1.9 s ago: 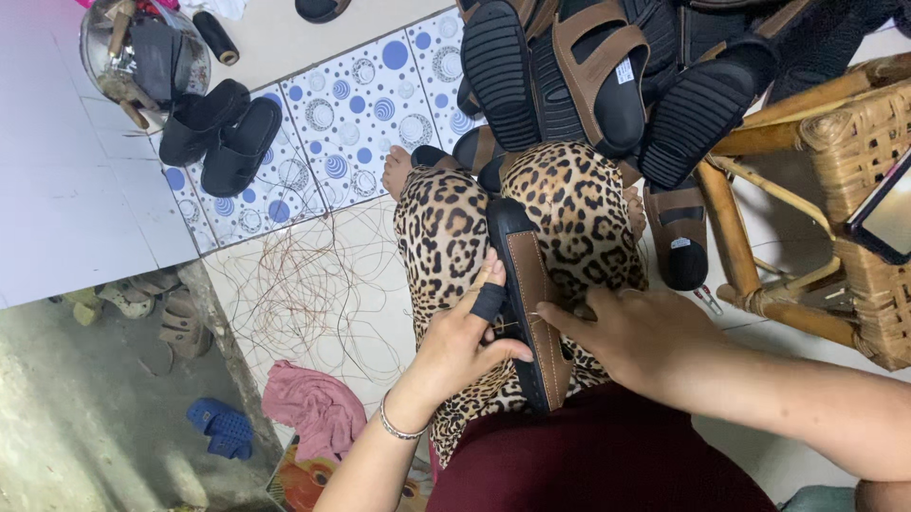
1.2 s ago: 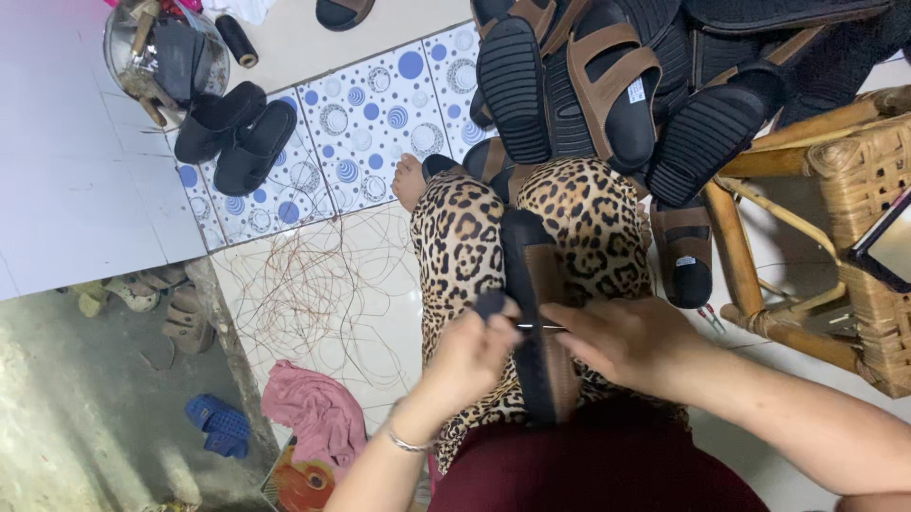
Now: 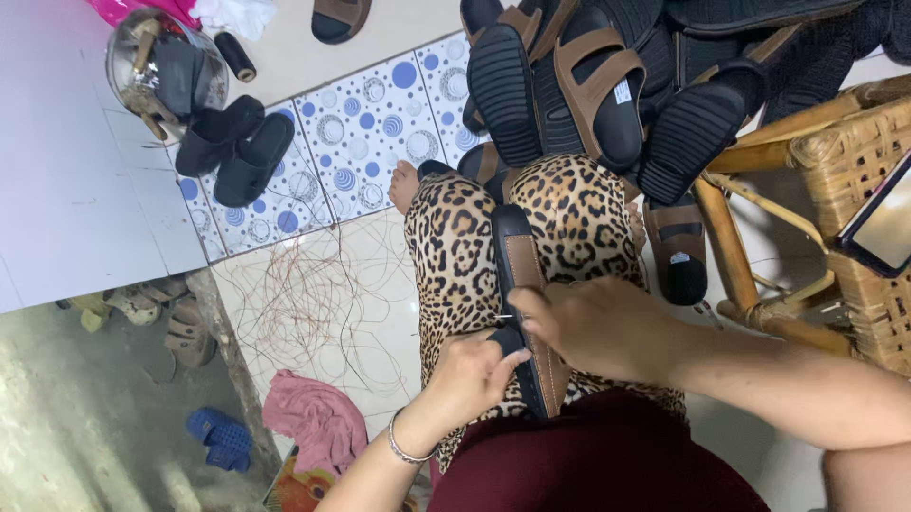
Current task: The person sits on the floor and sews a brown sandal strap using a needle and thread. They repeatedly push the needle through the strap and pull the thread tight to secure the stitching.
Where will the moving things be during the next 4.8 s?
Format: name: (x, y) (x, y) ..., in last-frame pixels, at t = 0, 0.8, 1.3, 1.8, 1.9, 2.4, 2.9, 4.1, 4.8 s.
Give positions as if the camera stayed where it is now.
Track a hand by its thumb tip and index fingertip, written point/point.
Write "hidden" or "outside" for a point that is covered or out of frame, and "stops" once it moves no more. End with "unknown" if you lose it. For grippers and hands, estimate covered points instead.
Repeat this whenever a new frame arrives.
sewing awl needle: (524, 317) (607, 301) (628, 327) (625, 337) (622, 335) (565, 315) (551, 318) (623, 314) (550, 322)
thin tan thread: (504, 323) (550, 321) (557, 326) (552, 319) (541, 320) (489, 317) (506, 326) (517, 319) (469, 312)
left hand: (523, 354)/(498, 367) (554, 374)/(550, 383) (559, 395)/(534, 402) (532, 372)/(528, 349) (500, 334)/(494, 312) (349, 298)/(337, 312) (533, 357)/(506, 264) (502, 328)/(476, 319) (383, 296)/(354, 285)
right hand: (547, 322)/(540, 318) (575, 318)/(578, 327) (593, 297)/(593, 319) (603, 316)/(578, 324) (598, 314)/(568, 318) (593, 331)/(557, 307) (590, 327)/(548, 311) (629, 318)/(591, 281) (583, 325)/(544, 305)

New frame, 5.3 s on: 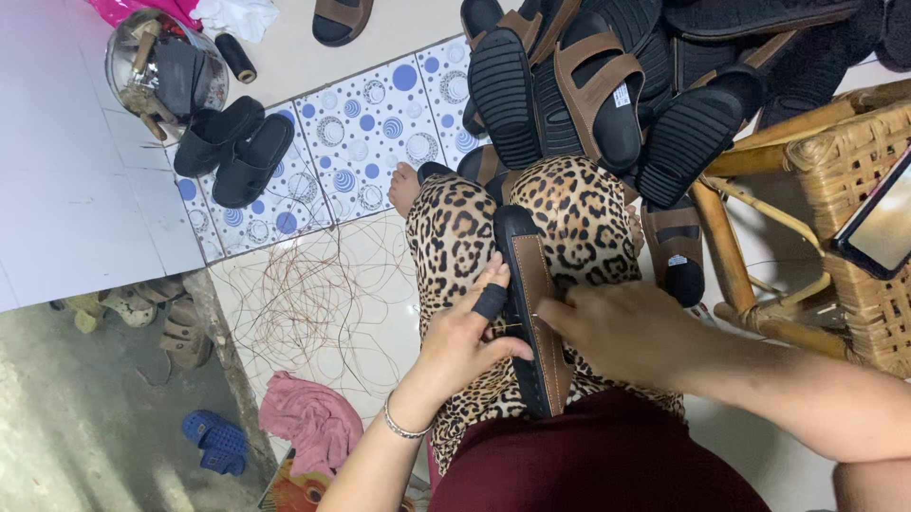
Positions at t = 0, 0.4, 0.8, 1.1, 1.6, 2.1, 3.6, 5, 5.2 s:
sewing awl needle: (544, 316) (539, 314) (627, 299) (607, 303) (615, 346) (846, 139) (543, 312) (614, 290) (607, 276)
thin tan thread: (507, 326) (510, 326) (535, 314) (545, 316) (549, 340) (552, 314) (508, 325) (541, 309) (548, 311)
left hand: (535, 354)/(508, 265) (491, 347)/(494, 345) (494, 321)/(491, 313) (555, 369)/(554, 379) (572, 450)/(540, 439) (496, 344)/(495, 391) (526, 350)/(494, 253) (339, 291)/(319, 310) (541, 354)/(531, 377)
right hand: (558, 325)/(547, 317) (548, 318)/(540, 293) (653, 317)/(598, 282) (573, 322)/(574, 326) (568, 332)/(560, 342) (797, 134)/(797, 116) (580, 320)/(542, 308) (574, 311)/(575, 311) (560, 287)/(563, 303)

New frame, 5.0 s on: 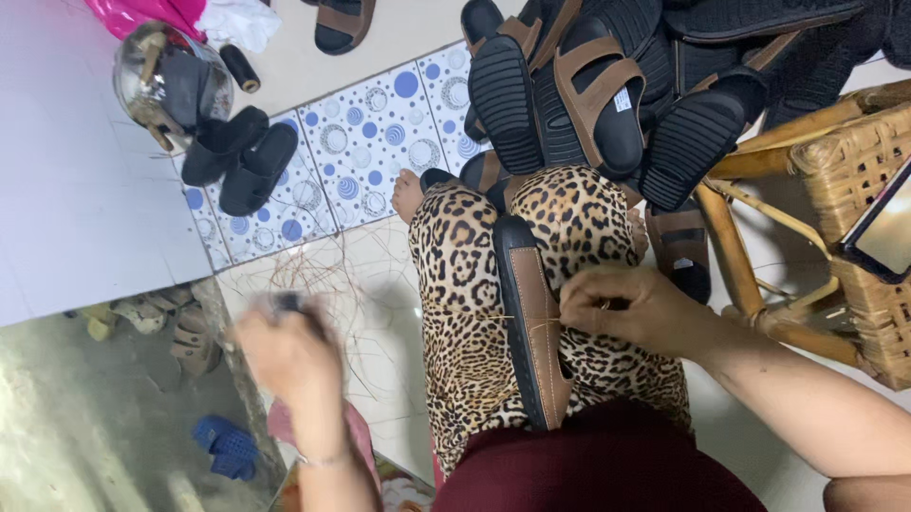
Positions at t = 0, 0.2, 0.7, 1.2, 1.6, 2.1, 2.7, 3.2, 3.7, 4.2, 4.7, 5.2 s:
sewing awl needle: (609, 303) (603, 290) (598, 319) (594, 344) (593, 287) (541, 311) (538, 309) (515, 303) (556, 306) (608, 288) (606, 324) (604, 360)
thin tan thread: (538, 321) (544, 324) (531, 287) (537, 324) (528, 310) (497, 318) (504, 321) (498, 317) (513, 315) (546, 309) (539, 308) (537, 326)
left hand: (338, 304)/(318, 322) (538, 366)/(528, 390) (444, 303)/(466, 319) (457, 258)/(479, 267) (370, 207)/(393, 220) (514, 352)/(482, 255) (525, 348)/(496, 252) (526, 340)/(494, 257) (508, 319)/(510, 309) (559, 351)/(554, 367) (474, 314)/(472, 309) (433, 221)/(447, 194)
right hand: (570, 324)/(571, 324) (555, 301)/(559, 316) (590, 244)/(579, 251) (581, 337)/(570, 324) (564, 286)/(558, 307) (585, 328)/(539, 303) (587, 317)/(542, 306) (536, 309)/(537, 302) (593, 315)/(549, 285) (574, 301)/(581, 319) (700, 173)/(686, 181) (577, 353)/(566, 356)

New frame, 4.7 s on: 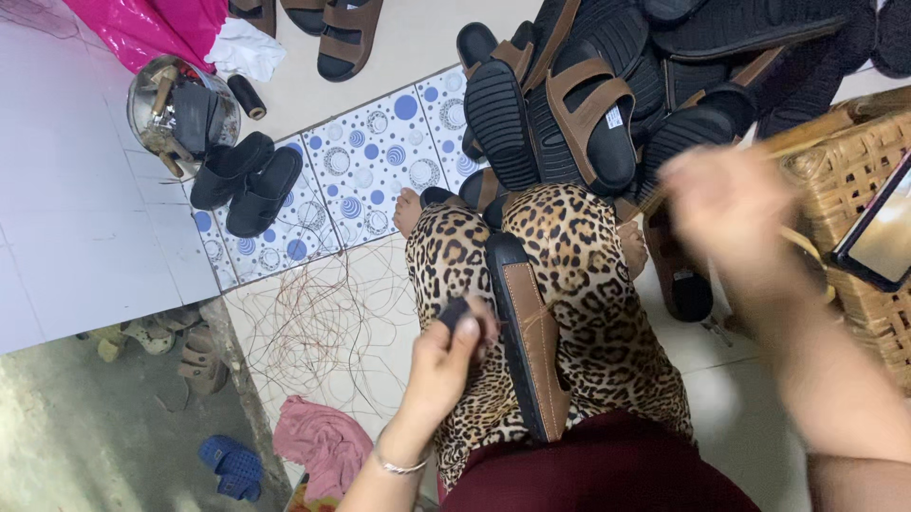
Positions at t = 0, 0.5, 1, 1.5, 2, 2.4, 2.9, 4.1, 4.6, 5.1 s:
sewing awl needle: (603, 332) (602, 367) (673, 236) (536, 310) (534, 305) (536, 310) (645, 296) (803, 126) (597, 341) (671, 231)
thin tan thread: (538, 317) (535, 335) (532, 321) (500, 318) (498, 320) (494, 321) (531, 308) (538, 312) (532, 315) (528, 311)
left hand: (474, 325)/(472, 319) (431, 235)/(444, 209) (335, 228)/(320, 233) (519, 353)/(485, 255) (528, 348)/(498, 260) (481, 335)/(471, 324) (459, 306)/(458, 300) (483, 334)/(485, 345) (439, 214)/(458, 196) (334, 224)/(303, 231)
right hand: (693, 181)/(680, 189) (576, 360)/(566, 364) (636, 242)/(631, 235) (574, 322)/(542, 306) (575, 315)/(533, 296) (546, 314)/(525, 278) (649, 305)/(603, 264) (756, 117)/(751, 119) (561, 338)/(545, 338) (632, 238)/(631, 192)

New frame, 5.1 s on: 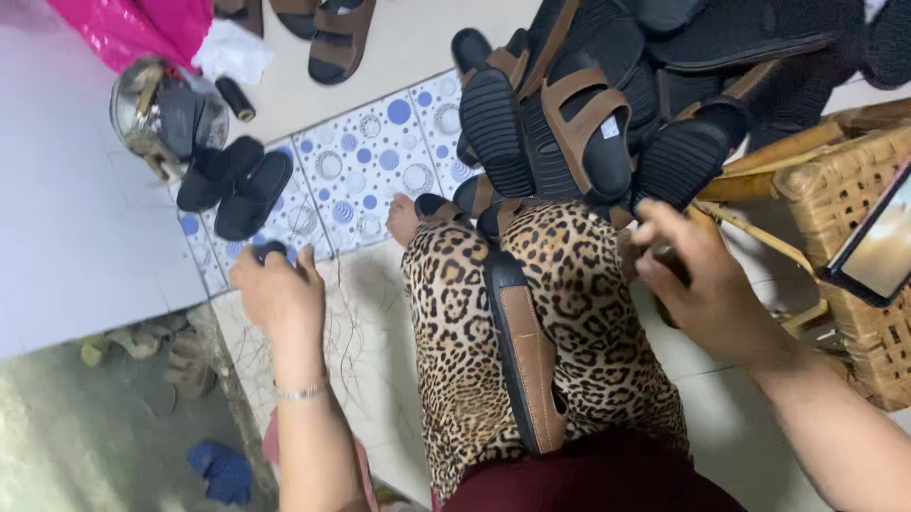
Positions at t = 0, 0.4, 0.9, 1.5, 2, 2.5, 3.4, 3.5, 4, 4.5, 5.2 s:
sewing awl needle: (666, 259) (530, 326) (509, 321) (550, 317) (605, 309) (826, 122) (670, 245) (645, 258) (528, 319) (510, 318) (620, 292)
thin tan thread: (524, 336) (489, 344) (500, 336) (513, 326) (544, 331) (535, 328) (523, 329) (507, 315) (492, 333) (499, 327) (510, 318)
left hand: (325, 246)/(293, 252) (513, 373)/(479, 275) (523, 368)/(488, 275) (501, 343)/(500, 323) (558, 375)/(547, 391) (482, 355)/(492, 399) (329, 240)/(312, 256) (365, 267)/(343, 252) (511, 362)/(484, 270) (514, 355)/(490, 275) (478, 321)/(473, 307)
right hand: (628, 265)/(626, 219) (566, 331)/(530, 314) (535, 328)/(515, 311) (591, 320)/(553, 299) (570, 323)/(567, 340) (778, 122)/(777, 113) (634, 253)/(631, 206) (621, 291)/(595, 255) (565, 327)/(531, 305) (542, 324)/(505, 303) (643, 299)/(588, 280)

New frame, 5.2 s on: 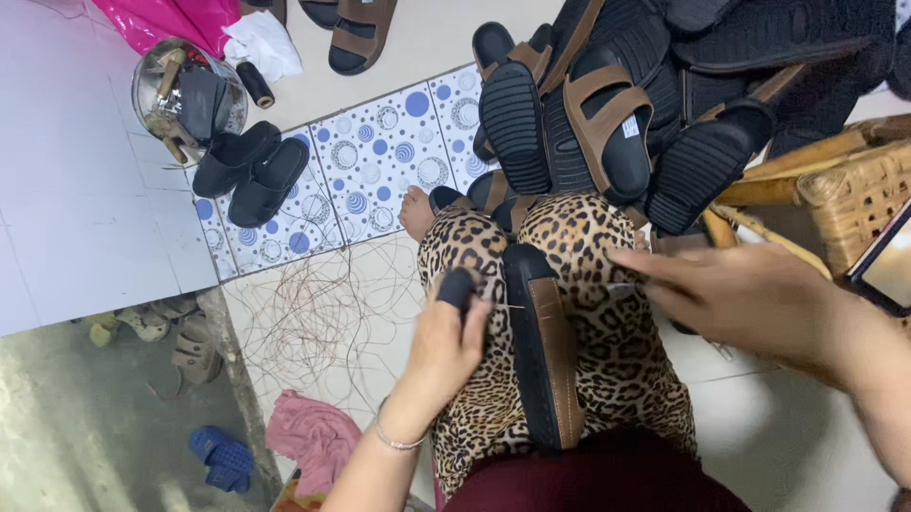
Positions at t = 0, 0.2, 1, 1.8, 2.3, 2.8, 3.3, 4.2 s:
sewing awl needle: (641, 284) (624, 292) (829, 180) (668, 230) (545, 295) (521, 291) (557, 294) hidden
thin tan thread: (527, 306) (547, 312) (562, 297) (532, 306) (510, 305) (521, 303) (530, 300) (521, 287)
left hand: (495, 307)/(490, 293) (545, 357)/(537, 374) (502, 358)/(492, 390) (362, 203)/(362, 222) (526, 338)/(503, 242) (533, 331)/(508, 259) (515, 310)/(522, 303) (452, 314)/(462, 298)
right hand: (664, 292)/(607, 270) (601, 306)/(587, 292) (775, 162)/(778, 139) (627, 235)/(624, 216) (594, 300)/(551, 283) (542, 301)/(522, 277) (602, 306)/(559, 277) (584, 255)/(575, 276)

